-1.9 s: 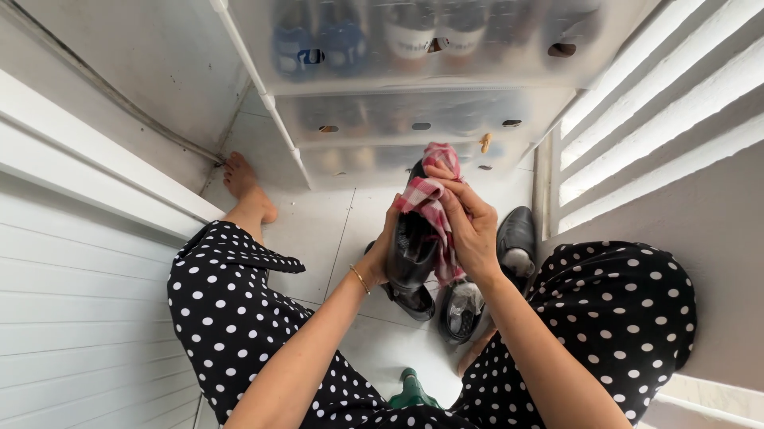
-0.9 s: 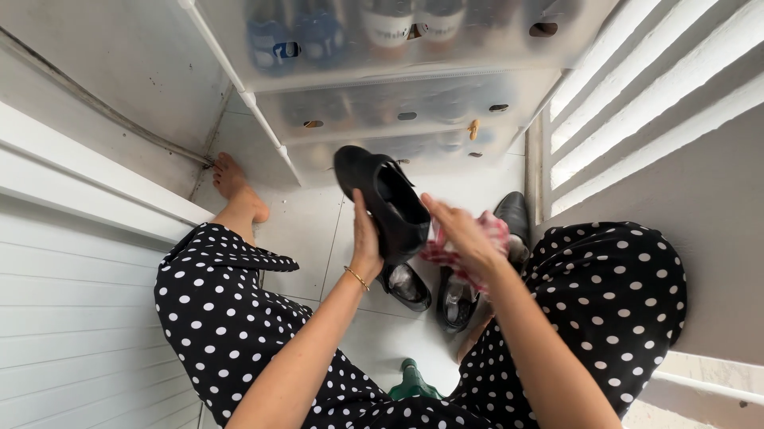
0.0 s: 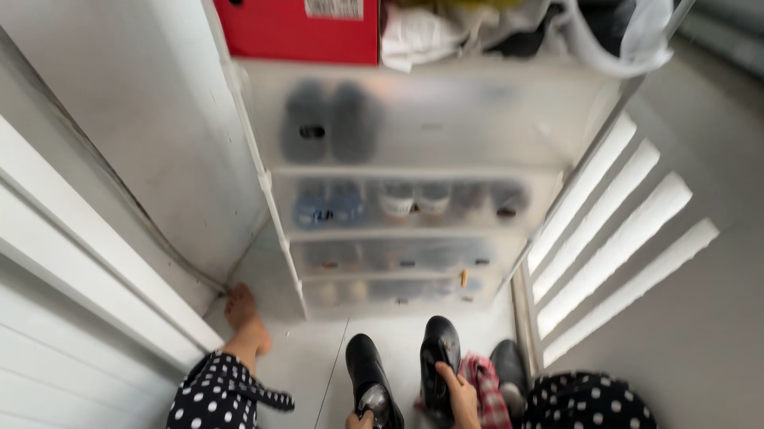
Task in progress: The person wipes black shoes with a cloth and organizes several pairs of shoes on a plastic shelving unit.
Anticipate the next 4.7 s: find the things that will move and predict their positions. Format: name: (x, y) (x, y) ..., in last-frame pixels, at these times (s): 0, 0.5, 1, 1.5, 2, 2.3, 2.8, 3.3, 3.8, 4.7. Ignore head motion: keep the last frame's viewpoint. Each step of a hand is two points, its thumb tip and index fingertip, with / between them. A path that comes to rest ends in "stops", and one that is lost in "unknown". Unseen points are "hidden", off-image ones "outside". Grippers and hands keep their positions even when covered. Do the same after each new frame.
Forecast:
black block-heel shoe: (439, 363) (448, 296) (436, 305) (536, 268) (464, 238) (541, 252) (450, 259) (496, 273) (478, 323) (419, 391)
black block-heel shoe with stuffing: (370, 381) (379, 308) (359, 336) (295, 306) hidden (281, 272) (363, 291) (347, 285) (349, 321) (381, 389)
left hand: (391, 370)/(383, 362) (316, 303)/(312, 301) (256, 311)/(240, 297) (355, 313)/(331, 283) (402, 302)/(356, 273) (361, 293)/(322, 285) (399, 316)/(360, 284) (372, 316)/(336, 289) (327, 330)/(344, 328) (384, 416)/(372, 417)
right hand: (439, 362)/(436, 373) (466, 335)/(458, 316) (463, 314)/(465, 295) (540, 301)/(573, 266) (457, 311)/(484, 274) (493, 296)/(525, 269) (448, 323)/(451, 291) (485, 314)/(486, 303) (502, 326)/(502, 317) (434, 406)/(439, 414)

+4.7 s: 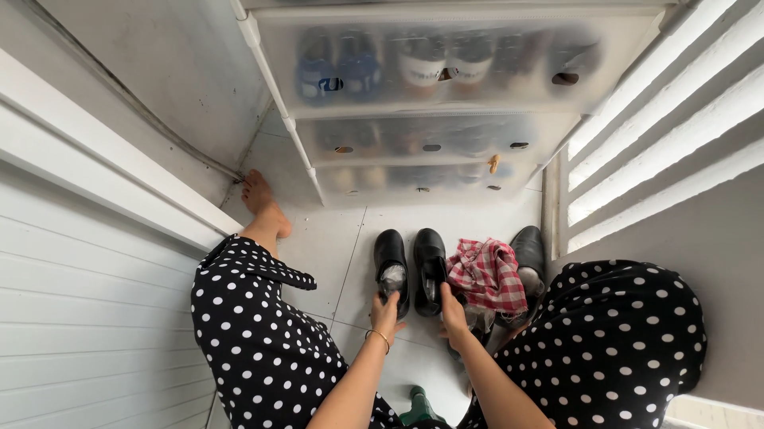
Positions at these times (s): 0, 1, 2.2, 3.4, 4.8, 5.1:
black block-heel shoe: (430, 269) (429, 271) (453, 300) (441, 260) (487, 209) (563, 151)
black block-heel shoe with stuffing: (392, 269) (400, 268) (411, 298) (409, 271) (436, 237) (480, 180)
left hand: (394, 291)/(383, 290) (402, 264)/(386, 247) outside unknown
right hand: (444, 283)/(448, 289) (412, 321)/(423, 299) outside (420, 286)/(435, 284) (476, 247)/(478, 241) (529, 206)/(522, 206)

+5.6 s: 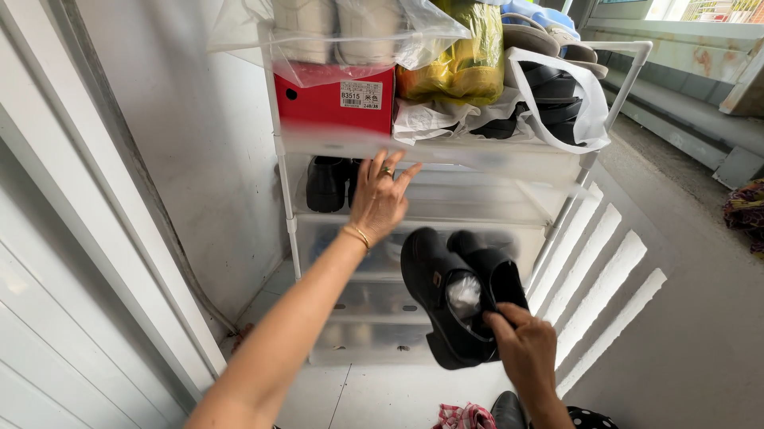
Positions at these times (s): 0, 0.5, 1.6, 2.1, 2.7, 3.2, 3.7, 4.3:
black block-heel shoe: (491, 276) (492, 212) (479, 199) (479, 199) (479, 199) (479, 199) (479, 199) (479, 191)
black block-heel shoe with stuffing: (445, 296) (451, 215) (443, 198) (442, 197) (421, 188) (417, 180) (412, 186) (414, 191)
translucent plastic shelf flap: (439, 164) (445, 140) (436, 140) (429, 154) (428, 150) (435, 152) (432, 150) (429, 141)
left hand: (403, 190)/(419, 162) (379, 159)/(418, 145) (386, 171)/(415, 144) (466, 220)/(431, 172) (435, 212)/(415, 170) (431, 195)/(399, 158) (429, 203)/(412, 170) (398, 164)/(439, 148)
right hand: (493, 314)/(489, 310) (490, 211)/(490, 211) (498, 158)/(498, 145) (492, 157)/(495, 140) (494, 152)/(497, 139) (494, 152)/(495, 143) (494, 153)/(495, 142) (463, 212)/(511, 195)

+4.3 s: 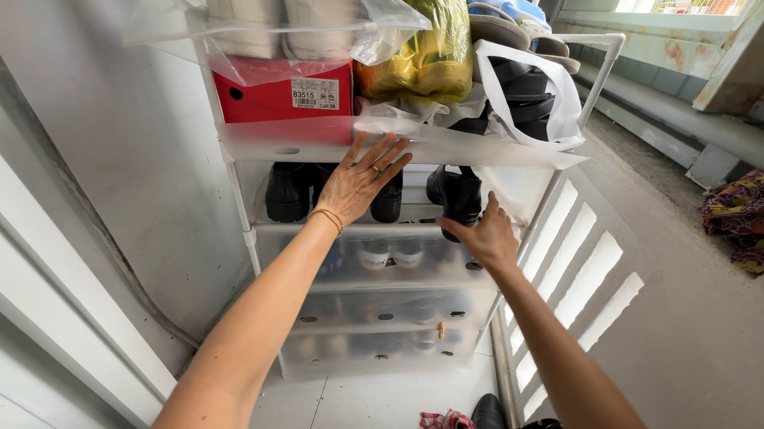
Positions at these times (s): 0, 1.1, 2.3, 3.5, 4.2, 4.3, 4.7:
black block-heel shoe: (456, 198) (423, 182) hidden hidden hidden hidden hidden
red and white checked cloth: (445, 421) (445, 421) (445, 421) (385, 358) (463, 291) (463, 292) (467, 302)
black pointed leather loafer: (488, 412) (488, 412) (488, 412) (488, 412) (412, 425) (412, 427) (428, 419)
left hand: (367, 171)/(411, 152) (365, 174)/(408, 151) outside/(388, 424) (358, 363)/(363, 350) outside outside outside
right hand: (441, 220)/(491, 198) (408, 194)/(436, 197) (430, 386)/(446, 365) (385, 350)/(386, 343) (462, 279)/(468, 279) (461, 283)/(467, 283) (463, 289)/(474, 289)

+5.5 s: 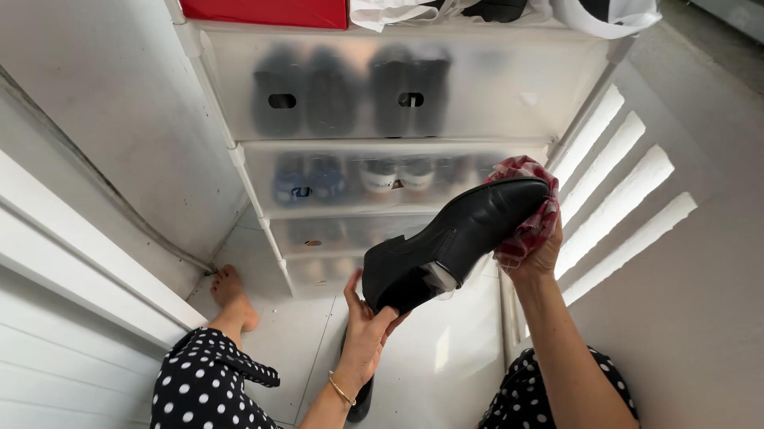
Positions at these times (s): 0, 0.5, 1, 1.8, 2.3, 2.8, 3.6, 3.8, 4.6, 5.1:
red and white checked cloth: (528, 212) (545, 220) (555, 218) (554, 167) (590, 141) (535, 131) (430, 239) (409, 338) (436, 290) (437, 295)
black pointed leather loafer: (451, 243) (473, 267) (435, 233) (436, 238) (449, 224) (435, 192) (416, 189) (399, 240) (410, 352) (393, 381)
black pointed leather loafer: (359, 393) (359, 393) (359, 393) (359, 393) (359, 393) (359, 393) (359, 393) (359, 393) (359, 393) (374, 311)
left hand: (397, 308)/(367, 271) (398, 298)/(388, 291) (385, 242)/(366, 231) (366, 248)/(385, 251) (374, 248)/(412, 256) (384, 252)/(427, 260) (388, 262)/(386, 228) (347, 261)/(370, 263) (379, 373)/(379, 378) (336, 389)/(333, 371)
right hand: (555, 196)/(522, 176) (567, 201)/(526, 178) (548, 226)/(538, 208) (537, 173)/(532, 164) (548, 168)/(548, 159) (521, 169)/(518, 160) (440, 299)/(430, 280) (428, 357)/(410, 346) (447, 294)/(438, 289) (447, 299)/(435, 293)

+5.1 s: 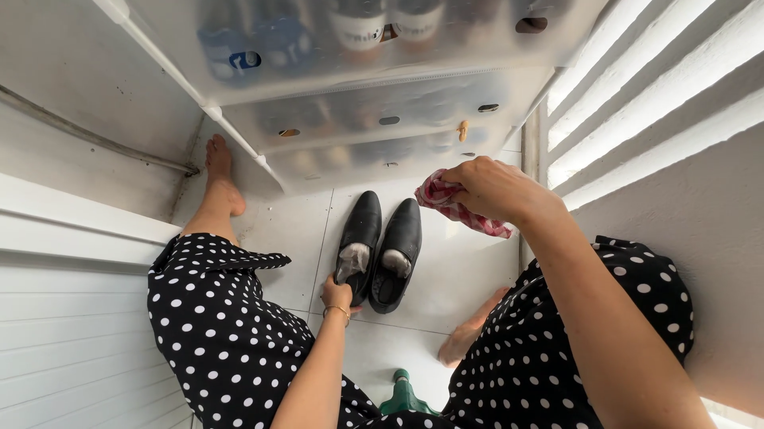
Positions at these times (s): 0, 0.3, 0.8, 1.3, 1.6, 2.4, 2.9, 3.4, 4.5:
red and white checked cloth: (454, 203) (455, 204) (455, 168) (469, 139) (486, 135) (578, 74) (451, 120) (392, 205) (523, 110)
black pointed leather loafer: (357, 247) (362, 237) (413, 225) (423, 213) (432, 210) (429, 259) hidden hidden hidden
left hand: (345, 290)/(340, 272) (346, 278)/(344, 257) (371, 267)/(377, 237) (386, 269)/(397, 237) (395, 261)/(397, 229) (337, 201)/(368, 191) (351, 228)/(338, 210) (356, 241)/(343, 209) (371, 219)/(374, 208)
right hand: (466, 199)/(449, 191) (467, 197)/(447, 189) (462, 156)/(464, 154) (439, 138)/(473, 123) (455, 128)/(479, 106) (621, 38)/(606, 31) (487, 136)/(475, 138) (459, 189)/(453, 177) (527, 146)/(520, 135)

